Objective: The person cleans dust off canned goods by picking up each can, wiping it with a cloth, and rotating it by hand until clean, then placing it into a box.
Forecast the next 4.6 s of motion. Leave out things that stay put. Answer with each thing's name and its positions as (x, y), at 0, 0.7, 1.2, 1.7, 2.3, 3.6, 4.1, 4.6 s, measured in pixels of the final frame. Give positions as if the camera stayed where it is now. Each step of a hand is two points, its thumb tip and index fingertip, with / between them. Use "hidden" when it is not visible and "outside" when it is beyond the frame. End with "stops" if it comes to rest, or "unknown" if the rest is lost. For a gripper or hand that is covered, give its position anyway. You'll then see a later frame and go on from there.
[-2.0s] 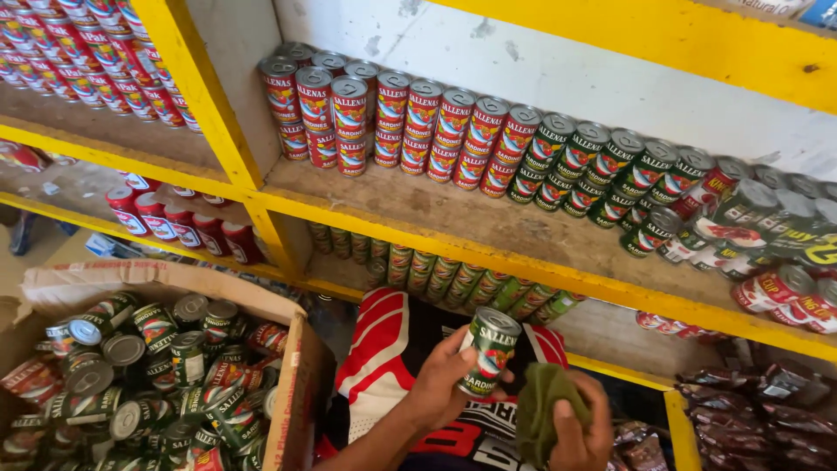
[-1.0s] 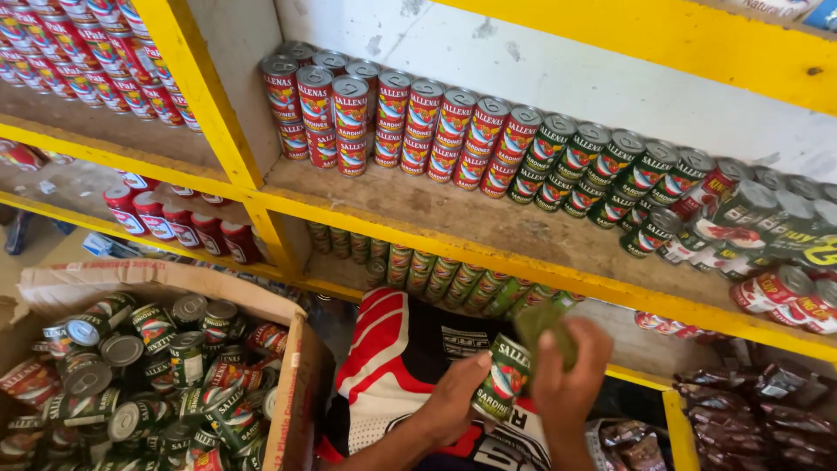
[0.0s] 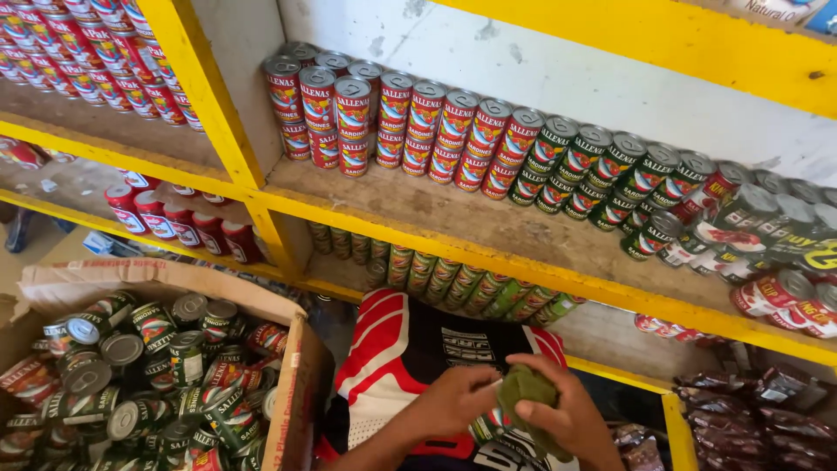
green sardine can: (494, 416) (509, 392) (505, 401) (517, 401) (508, 381) (486, 391) (489, 389) (478, 374)
olive green cloth: (530, 399) (553, 400) (547, 402) (557, 388) (537, 391) (523, 423) stops
left hand: (502, 386)/(497, 403) (504, 408)/(501, 366) (488, 382)/(506, 394) (502, 384)/(529, 394) (496, 375)/(504, 358) (484, 382)/(484, 361) (483, 371)/(488, 363) (474, 365)/(475, 349)
right hand: (523, 407)/(512, 363) (550, 388)/(542, 358) (539, 410)/(539, 370) (554, 394)/(545, 356) (532, 384)/(547, 367) (511, 426)/(524, 384) (515, 413)/(529, 361) (519, 402)/(530, 356)

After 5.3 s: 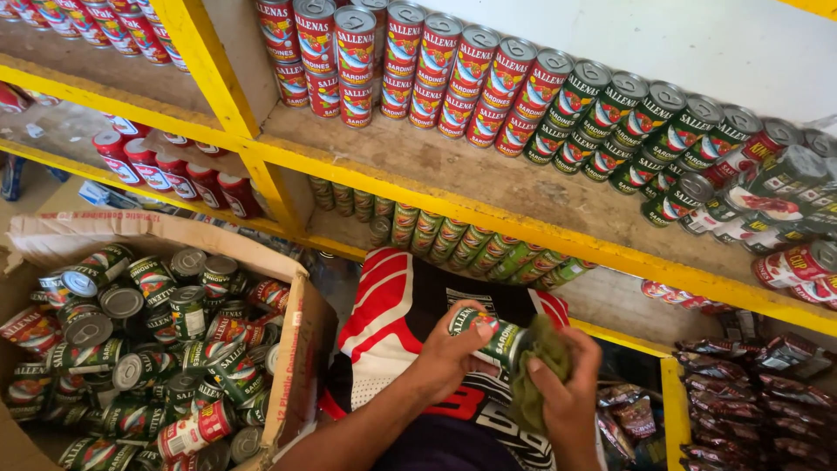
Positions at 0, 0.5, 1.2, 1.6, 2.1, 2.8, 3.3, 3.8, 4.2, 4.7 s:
olive green cloth: (541, 370) (533, 362) (542, 362) (530, 386) (544, 357) (553, 355) (552, 362) (527, 365) (536, 397) (544, 386)
left hand: (486, 329)/(485, 314) (485, 327)/(482, 321) (498, 347)/(494, 326) (492, 344)/(483, 319) (492, 346)/(489, 328) (495, 347)/(486, 326) (477, 325)/(479, 323) (477, 323)/(478, 321) (474, 320)/(477, 318) (485, 334)/(488, 325)
right hand: (534, 364)/(554, 325) (536, 363)/(546, 337) (542, 361)/(556, 314) (525, 387)/(546, 320) (537, 367)/(577, 305) (542, 362)/(582, 306) (543, 358)/(571, 340) (523, 372)/(530, 355) (550, 401)/(542, 384) (540, 377)/(541, 365)

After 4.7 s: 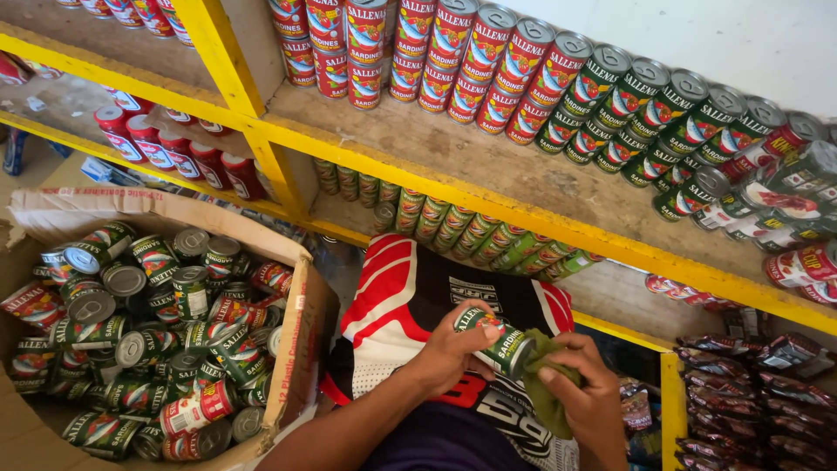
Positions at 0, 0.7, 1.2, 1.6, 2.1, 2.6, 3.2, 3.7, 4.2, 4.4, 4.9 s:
green sardine can: (494, 341) (497, 356) (497, 357) (493, 339) (492, 338) (504, 355) (494, 337) (496, 342) (498, 348) (494, 345) (488, 323)
olive green cloth: (549, 379) (554, 354) (555, 342) (542, 377) (534, 361) (554, 360) (537, 353) (538, 354) (540, 362) (536, 360) (524, 376)
left hand: (492, 326)/(494, 316) (494, 340)/(497, 333) (495, 337)/(498, 345) (496, 332)/(494, 318) (497, 333)/(490, 313) (501, 342)/(505, 329) (486, 319)/(492, 314) (493, 326)/(492, 312) (500, 343)/(497, 323) (497, 343)/(495, 321) (482, 310)/(482, 301)
right hand: (545, 371)/(546, 358) (542, 365)/(554, 344) (536, 371)/(541, 338) (524, 379)/(526, 322) (522, 367)/(543, 305) (576, 323)/(557, 315) (542, 365)/(554, 316) (531, 375)/(546, 322) (532, 377)/(541, 323) (538, 364)/(539, 321) (537, 360)/(535, 320)

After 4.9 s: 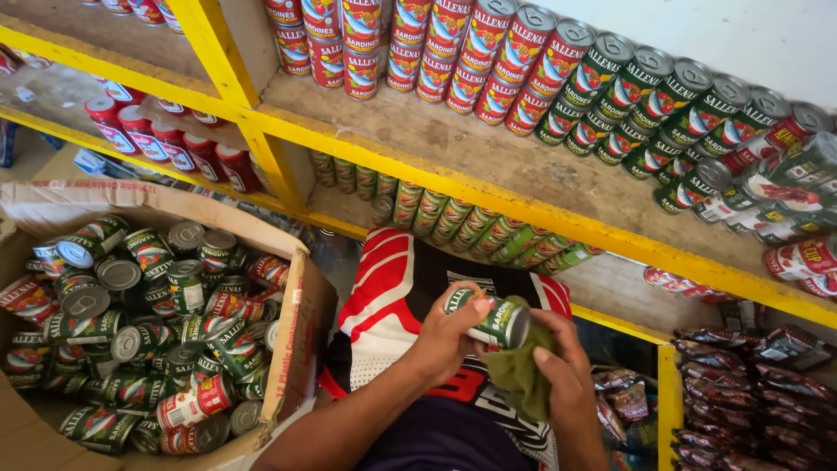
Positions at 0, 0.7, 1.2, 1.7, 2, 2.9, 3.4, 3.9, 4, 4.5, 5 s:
green sardine can: (487, 318) (484, 314) (493, 329) (496, 335) (498, 338) (499, 342) (501, 347) (491, 315) (484, 306) (499, 338) (515, 356)
olive green cloth: (523, 372) (595, 347) (548, 346) (542, 351) (543, 351) (541, 345) (545, 342) (526, 385) (539, 368) (526, 367) (540, 390)
left hand: (481, 306)/(481, 296) (465, 291)/(481, 306) (487, 307)/(491, 308) (493, 315)/(494, 314) (497, 322)/(495, 315) (495, 317)/(505, 334) (499, 332)/(497, 322) (493, 330)/(476, 275) (485, 317)/(472, 268) (504, 354)/(484, 306) (518, 400)/(517, 340)
right hand: (536, 355)/(535, 316) (622, 336)/(635, 311) (558, 345)/(566, 310) (540, 369)/(540, 315) (531, 371)/(539, 315) (534, 370)/(534, 310) (542, 361)/(535, 316) (534, 361)/(526, 330) (556, 354)/(545, 325) (528, 367)/(533, 317) (568, 353)/(533, 330)

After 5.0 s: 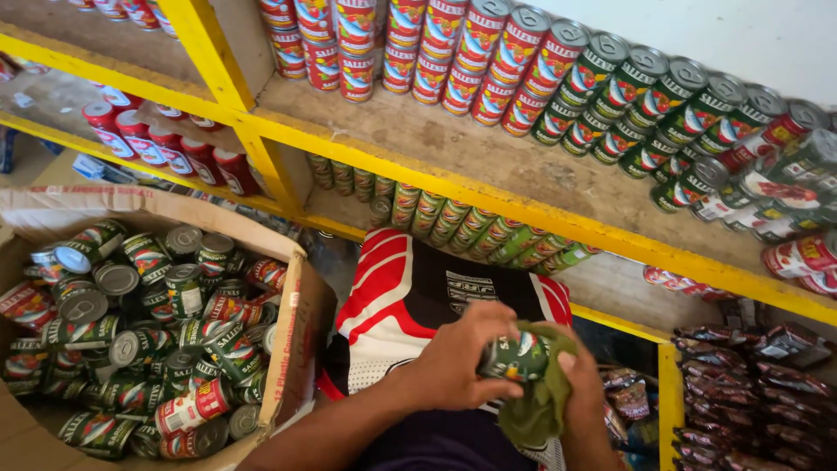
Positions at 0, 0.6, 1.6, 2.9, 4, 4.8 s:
green sardine can: (515, 356) (523, 357) (502, 343) (493, 352) (503, 371) (500, 370)
olive green cloth: (541, 390) (542, 386) (529, 394) (565, 362) (541, 373) (537, 384)
left hand: (519, 400)/(517, 340) (517, 386)/(513, 333) (474, 328)/(507, 307) (478, 313)/(530, 336) (510, 350)/(527, 347) (505, 345)/(518, 345)
right hand: (569, 353)/(533, 330) (569, 374)/(563, 327) (548, 379)/(550, 348) (597, 365)/(595, 327) (547, 367)/(538, 348) (542, 372)/(536, 347)

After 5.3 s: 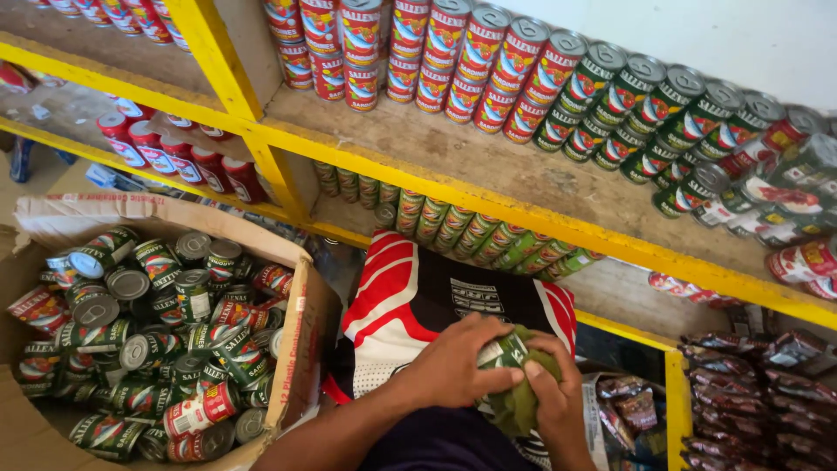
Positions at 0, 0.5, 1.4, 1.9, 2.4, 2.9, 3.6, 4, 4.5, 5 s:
green sardine can: (504, 357) (517, 363) (524, 363) (526, 366) (525, 366) (517, 352) (507, 345) (511, 350) (512, 353) (512, 345)
olive green cloth: (526, 387) (544, 388) (546, 391) (551, 390) (552, 391) (542, 374) (532, 379) (541, 378) (537, 379) (531, 372)
left hand: (517, 377)/(513, 331) (502, 353)/(519, 348) (511, 400)/(518, 352) (521, 396)/(519, 345) (517, 395)/(518, 344) (510, 353)/(511, 334) (485, 322)/(519, 350) (490, 331)/(511, 339) (501, 345)/(508, 336) (495, 345)/(505, 316)
right hand: (532, 363)/(527, 348) (561, 379)/(560, 347) (566, 374)/(563, 343) (570, 377)/(570, 346) (570, 374)/(568, 344) (537, 364)/(554, 326) (527, 363)/(537, 328) (560, 347)/(543, 330) (546, 350)/(541, 330) (509, 375)/(544, 323)

